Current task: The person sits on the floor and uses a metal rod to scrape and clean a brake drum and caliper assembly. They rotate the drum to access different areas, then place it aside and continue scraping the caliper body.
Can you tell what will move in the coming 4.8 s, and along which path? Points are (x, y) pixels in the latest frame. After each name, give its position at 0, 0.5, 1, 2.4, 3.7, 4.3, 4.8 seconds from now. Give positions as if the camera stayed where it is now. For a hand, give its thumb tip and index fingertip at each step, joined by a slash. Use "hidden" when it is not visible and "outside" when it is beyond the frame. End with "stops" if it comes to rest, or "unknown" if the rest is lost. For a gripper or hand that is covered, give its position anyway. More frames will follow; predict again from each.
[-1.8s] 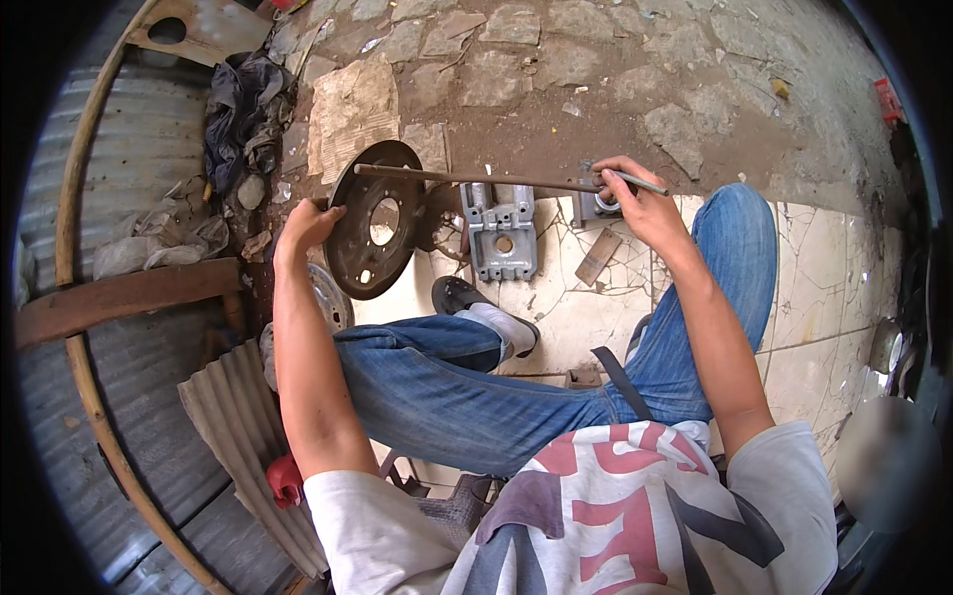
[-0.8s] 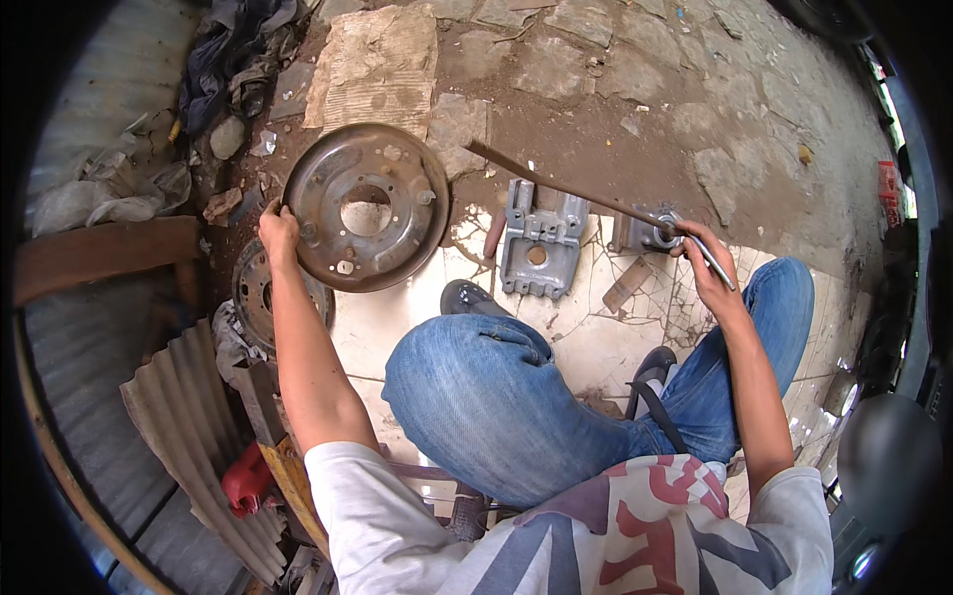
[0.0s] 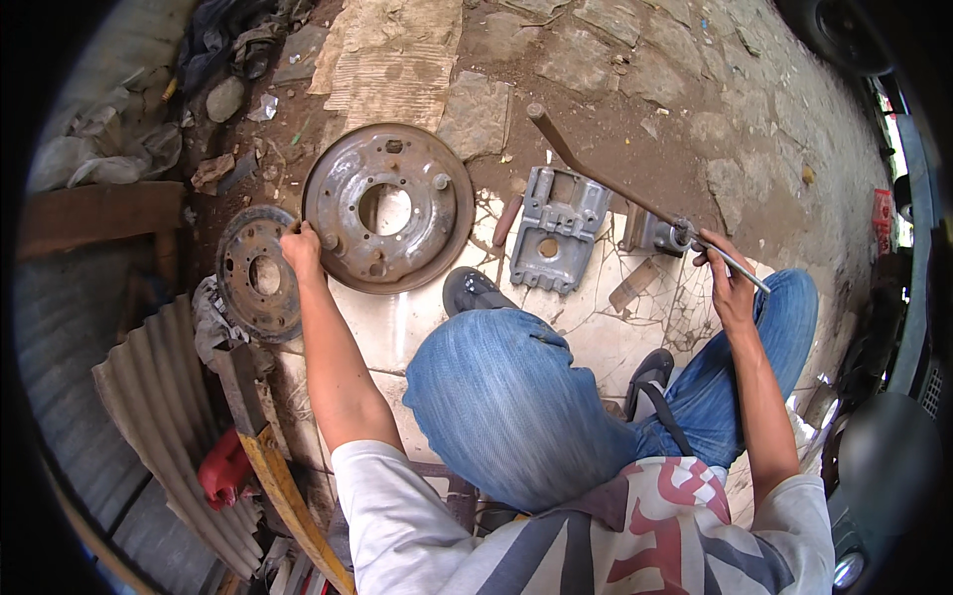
round rusty brake backing plate: (387, 208) (378, 213) (395, 203) (716, 177) (690, 263) (700, 268) (686, 268)
metal flat screwdriver: (733, 263) (695, 260) (688, 241) (740, 207) (645, 304) (656, 309) (653, 309)
left hand: (305, 221)/(298, 223) (300, 217)/(289, 227) (323, 171)/(312, 180) (701, 572)/(484, 187) (696, 265)/(645, 221) (694, 256)/(671, 244) (687, 266)/(647, 230)
right hand: (708, 250)/(702, 233) (683, 263)/(677, 256) (677, 277)/(676, 250) (732, 240)/(712, 222) (667, 320)/(663, 294) (650, 319)/(653, 288) (649, 323)/(658, 303)

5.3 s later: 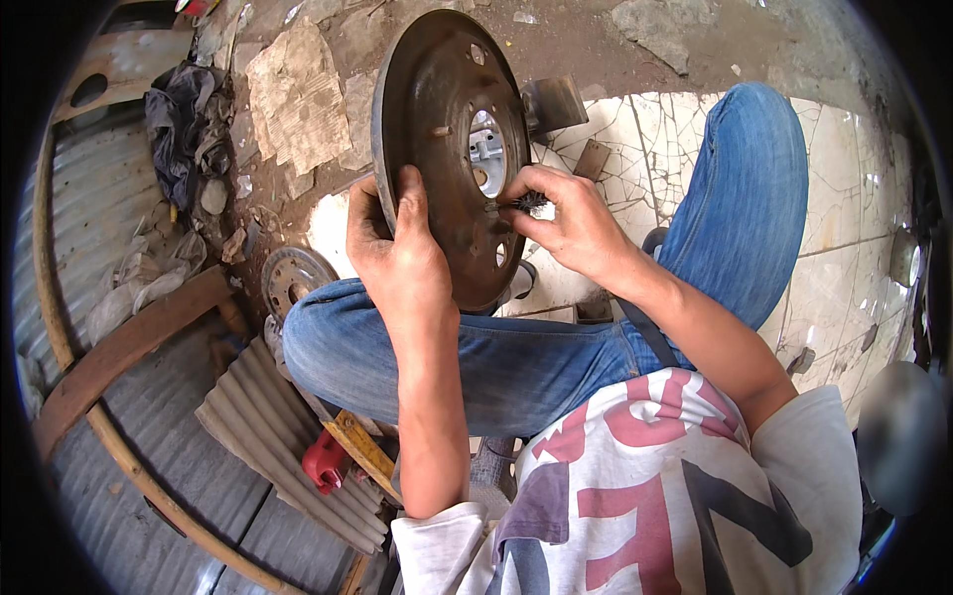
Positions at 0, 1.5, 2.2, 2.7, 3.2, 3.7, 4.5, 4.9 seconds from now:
round rusty brake backing plate: (454, 161) (432, 144) (432, 137) (431, 139) (431, 140) (434, 140) (427, 140) (266, 155)
metal flat screwdriver: (511, 205) (574, 156) (572, 139) (562, 120) (574, 89) (548, 53) (577, 59) (572, 69)
dark steel wool wad: (532, 201) (646, 166) (628, 153) (619, 146) (642, 124) (603, 70) (651, 91) (637, 95)
left hand: (406, 170)/(408, 171) (311, 142)/(336, 139) (313, 160)/(332, 162) (316, 158)/(332, 164) (321, 153)/(330, 166) (332, 157)/(321, 159) (324, 120)/(322, 125) (175, 173)/(187, 175)
right hand: (515, 217)/(513, 197) (622, 176)/(625, 159) (611, 165)/(617, 142) (597, 150)/(605, 131) (611, 125)/(622, 106) (566, 69)/(575, 52) (611, 79)/(613, 73) (601, 88)/(605, 80)

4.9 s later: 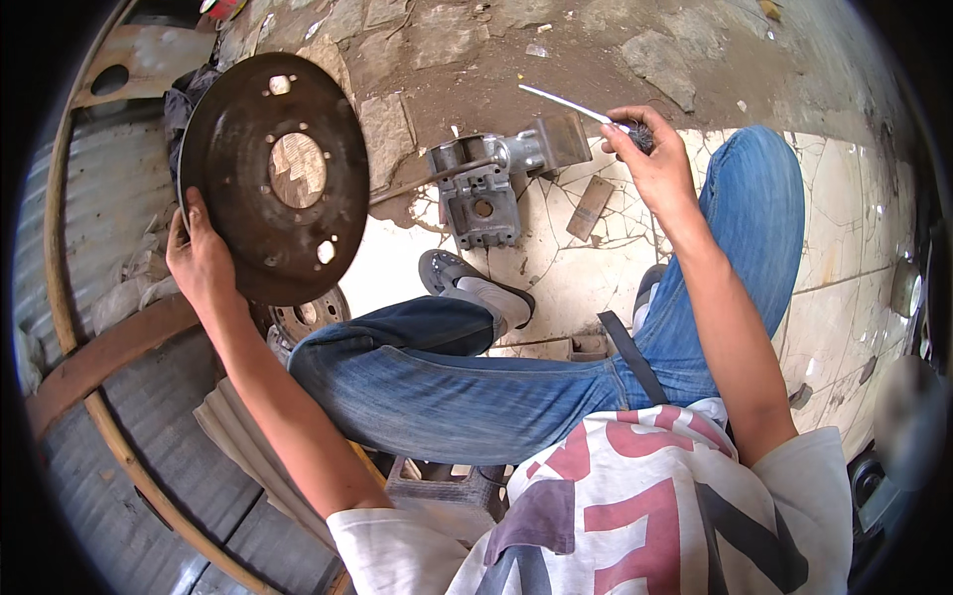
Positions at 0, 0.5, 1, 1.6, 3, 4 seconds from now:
round rusty brake backing plate: (278, 178) (293, 280) (327, 289) (311, 286) (320, 293) (336, 288)
metal flat screwdriver: (578, 109) (556, 129) (579, 120) (595, 98) (575, 121) (590, 126)
dark steel wool wad: (640, 137) (615, 148) (631, 135) (653, 123) (626, 129) (637, 129)
left hand: (190, 190)/(201, 191) (239, 299)/(247, 298) (285, 315)/(287, 324) (294, 296)/(289, 307) (288, 258)/(291, 268) (310, 285)/(311, 291)
right hand: (606, 129)/(609, 121) (584, 149)/(588, 136) (601, 131)/(606, 108) (626, 111)/(632, 93) (603, 125)/(607, 102) (618, 130)/(621, 105)

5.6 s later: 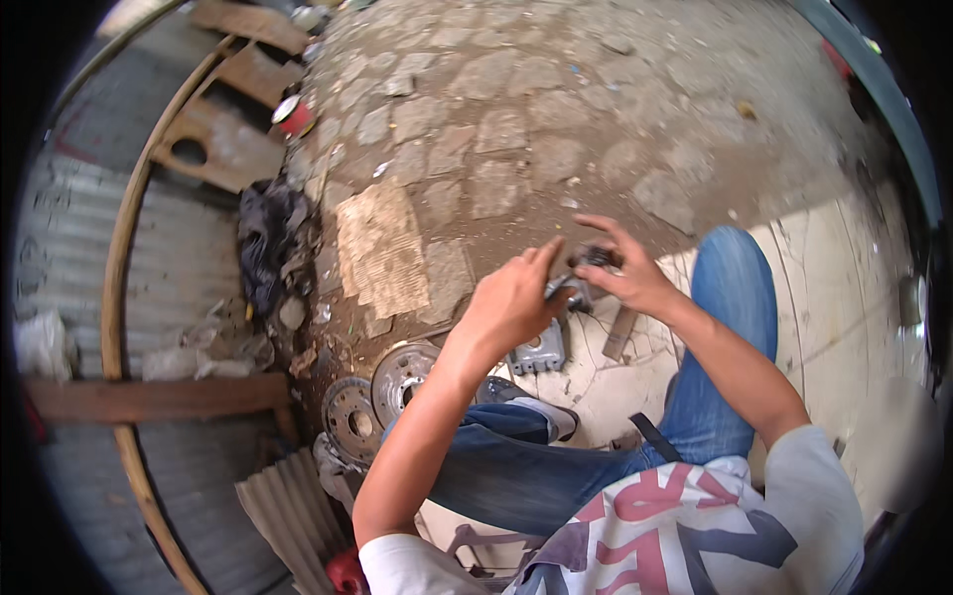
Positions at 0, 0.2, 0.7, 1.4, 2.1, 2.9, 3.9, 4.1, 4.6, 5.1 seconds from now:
metal flat screwdriver: (563, 280) (590, 267) (621, 253) (639, 253) (626, 233) (679, 197) (675, 191) (685, 190) (670, 197) (624, 234)
gray metal housing with long bent lever: (576, 295) (576, 295) (576, 295) (576, 295) (576, 295) (558, 291) (614, 282) (623, 280) (607, 305) (709, 229)
dark steel wool wad: (594, 257) (610, 254) (616, 244) (601, 233) (562, 204) (623, 187) (652, 172) (661, 171) (644, 180) hidden
left hand: (572, 290)/(563, 239) (588, 286)/(591, 228) (616, 272)/(613, 226) (630, 280)/(609, 186) (569, 223)/(558, 191) (477, 304)/(486, 310) (522, 269)/(535, 275) (538, 262)/(550, 269) (571, 243)/(571, 265) (506, 154)/(506, 221)
right hand: (581, 274)/(581, 219) (594, 281)/(600, 210) (620, 300)/(624, 230) (636, 268)/(634, 247) (651, 249)/(646, 229) (703, 193)/(676, 195) (703, 183)/(668, 184) (717, 181)/(672, 182) (691, 181)/(655, 190) (613, 226)/(610, 228)

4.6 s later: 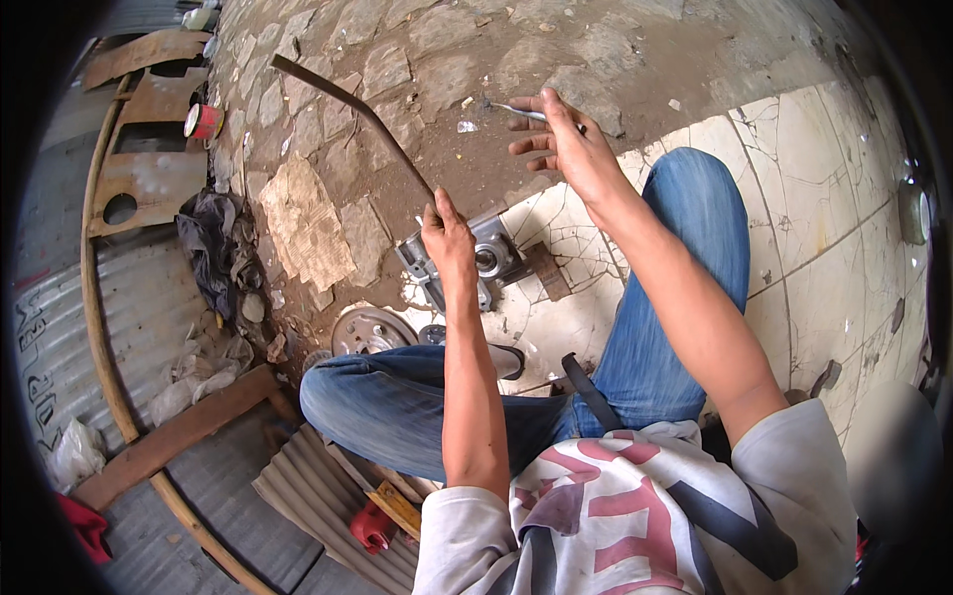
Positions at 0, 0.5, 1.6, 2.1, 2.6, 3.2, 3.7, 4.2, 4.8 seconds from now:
metal flat screwdriver: (530, 115) (495, 168) hidden hidden hidden hidden hidden hidden hidden
gray metal housing with long bent lever: (493, 254) (388, 243) (402, 248) (463, 201) (456, 123) (418, 338) (333, 416) (252, 382) (219, 428)
left hand: (443, 190)/(454, 212) (224, 221)/(263, 272) (212, 243)/(234, 282) (212, 223)/(240, 251) (227, 222)/(245, 229) (277, 317)/(301, 320) (198, 464)/(213, 394) (108, 446)/(127, 400) (74, 439)/(96, 431)
right hand: (547, 89)/(515, 108) (466, 170)/(485, 161) (414, 264)/(433, 237) (437, 217)/(462, 207) (485, 140)/(479, 89) (252, 335)/(298, 355) (154, 445)/(178, 462) unknown

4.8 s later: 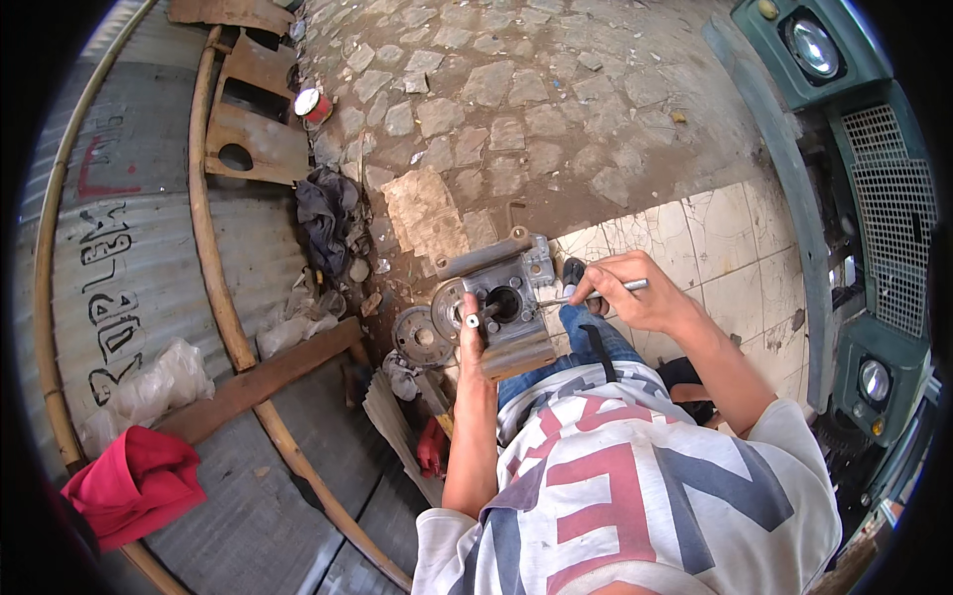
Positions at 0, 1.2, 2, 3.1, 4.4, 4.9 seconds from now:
metal flat screwdriver: (596, 295) (578, 378) (518, 361) (483, 317) (518, 373) (518, 370)
gray metal housing with long bent lever: (502, 303) (507, 358) (486, 365) (461, 345) (485, 373) (501, 381)
dark steel wool wad: hidden hidden (487, 361) (457, 330) (492, 378) (504, 383)
left hand: (458, 295)/(485, 289) (489, 335)/(503, 334) (473, 349)/(480, 344) (443, 331)/(454, 327) (474, 365)/(483, 362) (493, 374)/(505, 369)
right hand: (588, 272)/(582, 296) (567, 366)/(562, 374) (517, 348)/(514, 361) (497, 291)/(484, 313) (507, 375)/(503, 367) (507, 370)/(509, 368)

